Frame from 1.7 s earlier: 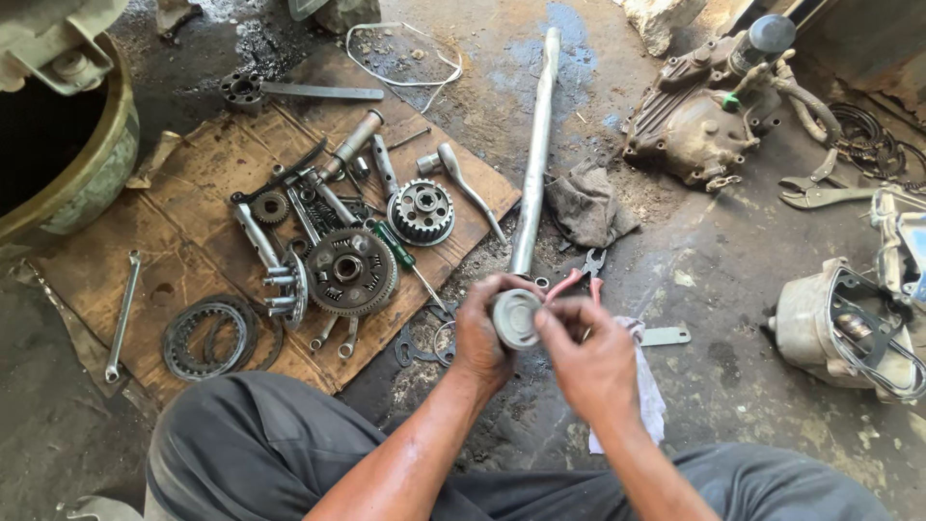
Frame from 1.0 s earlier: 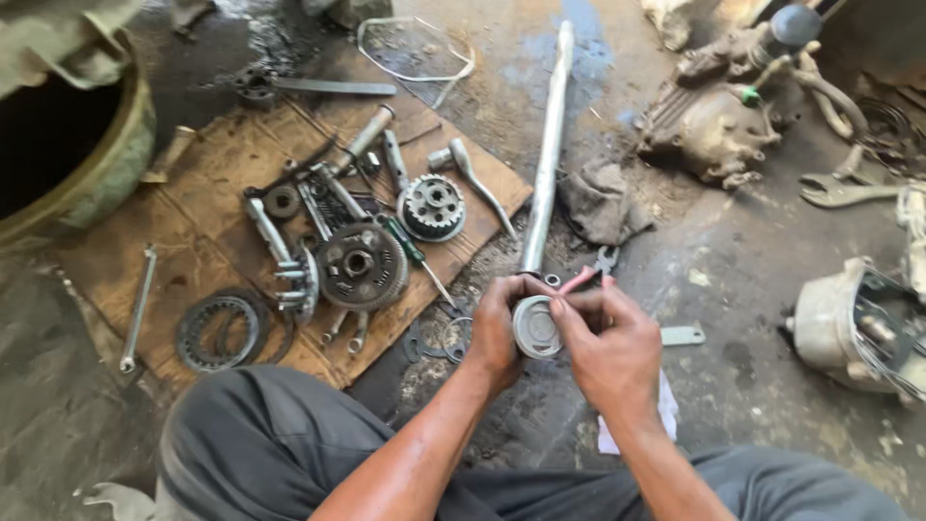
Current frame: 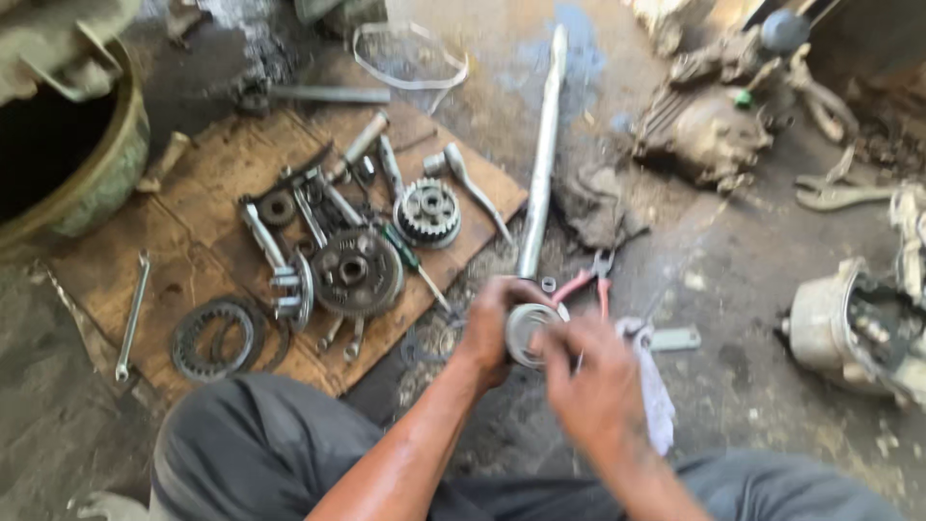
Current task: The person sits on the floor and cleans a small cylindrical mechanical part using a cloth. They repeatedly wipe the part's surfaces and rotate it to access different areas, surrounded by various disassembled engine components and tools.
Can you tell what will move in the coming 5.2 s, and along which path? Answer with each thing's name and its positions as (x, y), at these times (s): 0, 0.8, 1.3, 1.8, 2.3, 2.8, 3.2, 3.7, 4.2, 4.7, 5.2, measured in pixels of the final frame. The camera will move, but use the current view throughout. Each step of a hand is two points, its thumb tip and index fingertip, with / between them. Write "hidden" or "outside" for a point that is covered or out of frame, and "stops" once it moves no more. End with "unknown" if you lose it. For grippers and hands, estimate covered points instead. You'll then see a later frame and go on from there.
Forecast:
left hand: (514, 279)/(546, 301) (520, 282)/(546, 302) (508, 282)/(535, 283) (516, 291)/(548, 307) (520, 290)/(549, 308) (529, 294)/(550, 312) (528, 293)/(553, 312) (523, 299)/(547, 317) (525, 297)/(545, 315) (523, 297)/(546, 316) (516, 291)/(544, 306)
right hand: (537, 329)/(544, 325) (533, 322)/(541, 317) (547, 317)/(554, 305) (546, 313)/(550, 308) (552, 311)/(555, 308) (556, 299)/(558, 301) (558, 296)/(561, 296) (545, 297)/(548, 295) (554, 296)/(554, 299) (556, 306)/(556, 309) (537, 307)/(537, 298)

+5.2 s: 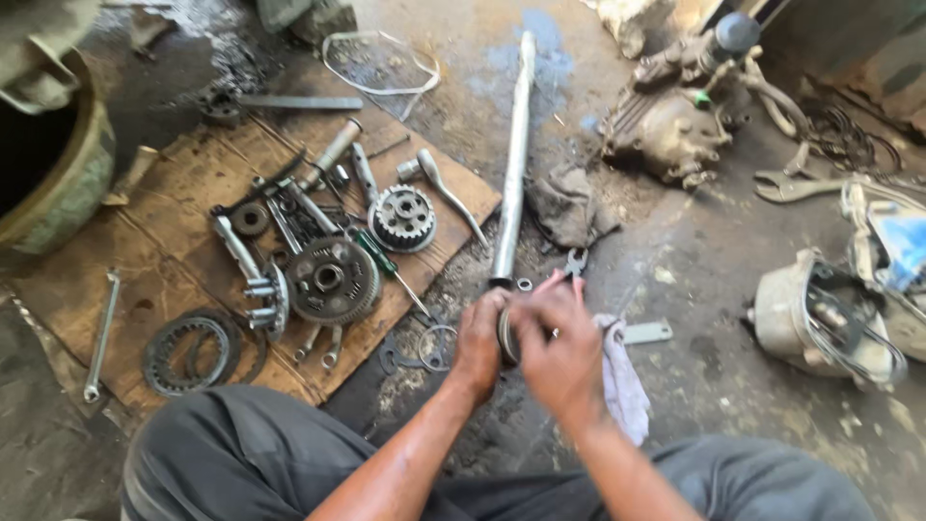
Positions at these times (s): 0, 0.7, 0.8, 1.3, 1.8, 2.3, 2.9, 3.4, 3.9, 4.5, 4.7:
round metal piston: (509, 334) (516, 321) (518, 322) (510, 321) (508, 326) (506, 323) (503, 323) (504, 321) (520, 347) (505, 316) (476, 298)
small grey piece of sandpaper: hidden (550, 293) (543, 295) (548, 319) (548, 358) (548, 365) (544, 367) hidden hidden hidden hidden
left hand: (499, 294)/(527, 309) (488, 289)/(524, 291) (490, 288)/(525, 289) (482, 284)/(522, 288) (486, 284)/(522, 302) (489, 283)/(526, 300) (481, 280)/(519, 296) (482, 275)/(520, 289) (512, 298)/(536, 323) (485, 272)/(517, 289) (447, 267)/(486, 269)
right hand: (517, 309)/(518, 300) (543, 311)/(544, 289) (541, 315)/(545, 287) (541, 327)/(544, 311) (540, 328)/(541, 317) (534, 331)/(536, 320) (531, 334)/(539, 336) (526, 335)/(534, 343) (529, 329)/(540, 333) (532, 330)/(543, 313) (551, 319)/(546, 301)

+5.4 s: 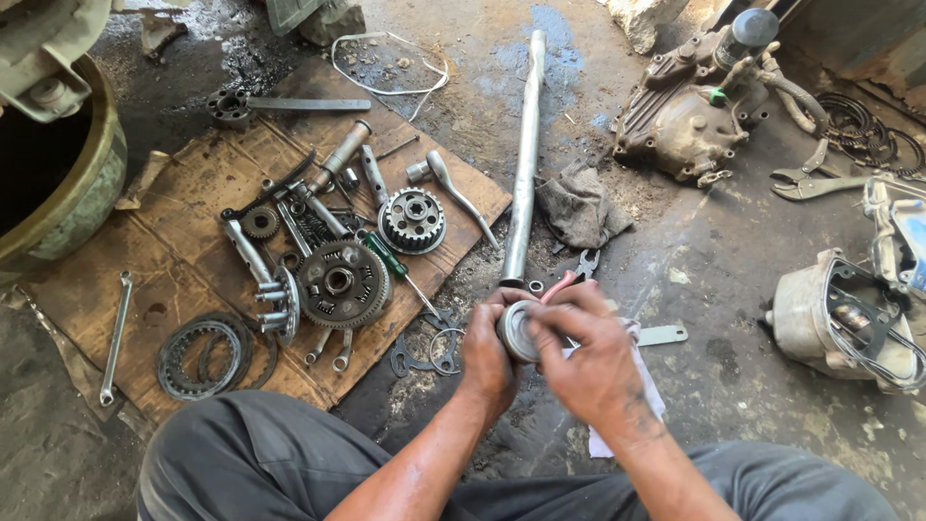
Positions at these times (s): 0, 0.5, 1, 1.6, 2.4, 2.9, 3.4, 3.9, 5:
round metal piston: (522, 330) (518, 336) (514, 342) (520, 339) (509, 356) (511, 357) (484, 304) (511, 317) hidden
pale lilac cloth: (641, 394) (641, 394) (641, 394) (641, 394) (641, 394) (641, 394) (605, 410) (547, 348) (513, 397)
left hand: (495, 306)/(528, 299) (499, 312)/(532, 316) (499, 306)/(527, 320) (498, 294)/(520, 315) (509, 311)/(527, 336) (511, 308)/(529, 331) (463, 273)/(498, 278) (485, 278)/(517, 289) (507, 303)/(527, 318)
right hand: (528, 333)/(526, 317) (541, 349)/(533, 342) (531, 338)/(532, 330) (531, 326)/(535, 312) (527, 347)/(525, 332) (529, 349)/(530, 336) (579, 327)/(607, 310) (577, 323)/(569, 316) (520, 302)/(532, 298)

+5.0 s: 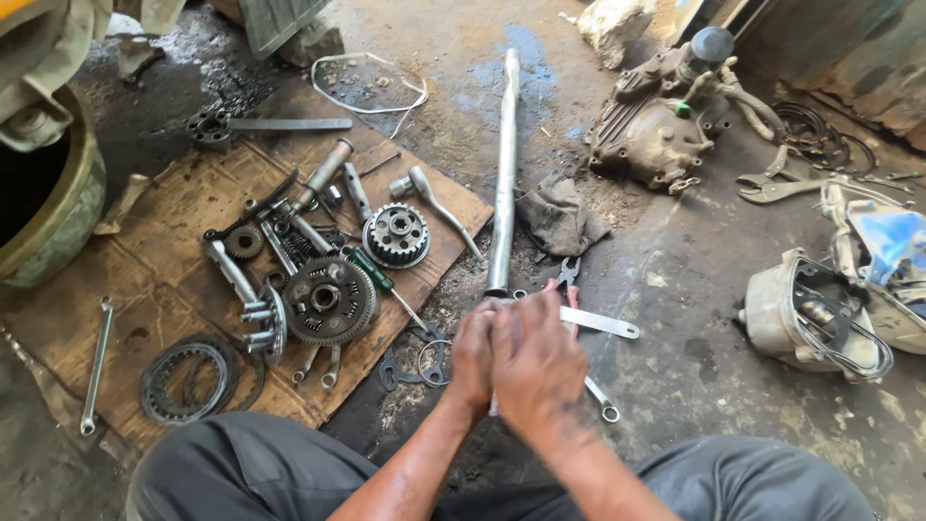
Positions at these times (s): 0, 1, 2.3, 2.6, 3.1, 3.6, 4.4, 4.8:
round metal piston: hidden (504, 323) (512, 333) (505, 336) (512, 340) (508, 338) (503, 337) (514, 345)
pale lilac cloth: (495, 404) (531, 383) stops
small grey piece of sandpaper: hidden (587, 331) (551, 380) (543, 384) (549, 381) (544, 384) hidden hidden
left hand: (490, 312)/(510, 326) (477, 284)/(514, 293) (487, 300)/(514, 307) (480, 302)/(510, 310) (485, 304)/(513, 311) (482, 301)/(514, 311) (481, 299)/(511, 312) (485, 305)/(515, 318)
right hand: (501, 311)/(514, 307) (574, 331)/(565, 307) (538, 333)/(537, 328) (532, 340)/(533, 336) (535, 332)/(536, 330) (533, 334)/(535, 333) (529, 325)/(531, 325) (534, 317)/(533, 317)

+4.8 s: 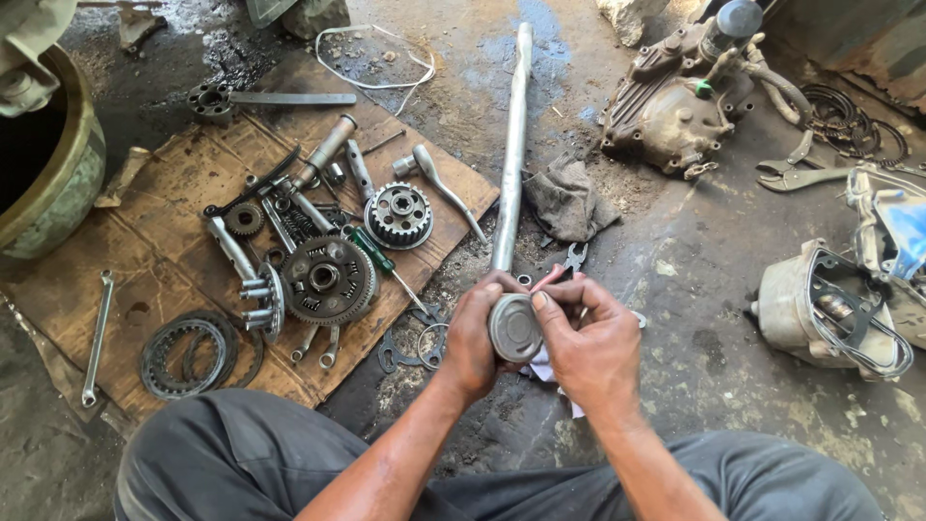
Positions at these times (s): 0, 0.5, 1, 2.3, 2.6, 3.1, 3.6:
round metal piston: (517, 327) (503, 318) (500, 318) (512, 321) (509, 331) (517, 344) (513, 341)
left hand: (488, 285)/(518, 299) (477, 282)/(509, 288) (471, 284)/(505, 290) (495, 275)/(525, 293) (499, 280)/(524, 302) (515, 296)/(534, 321) (515, 295)/(535, 324)
right hand: (537, 299)/(537, 299) (532, 316)/(536, 316) (529, 320)/(533, 321) (535, 318)/(540, 317) (531, 328)/(536, 329) (536, 331)/(543, 333) (529, 324)/(535, 324)

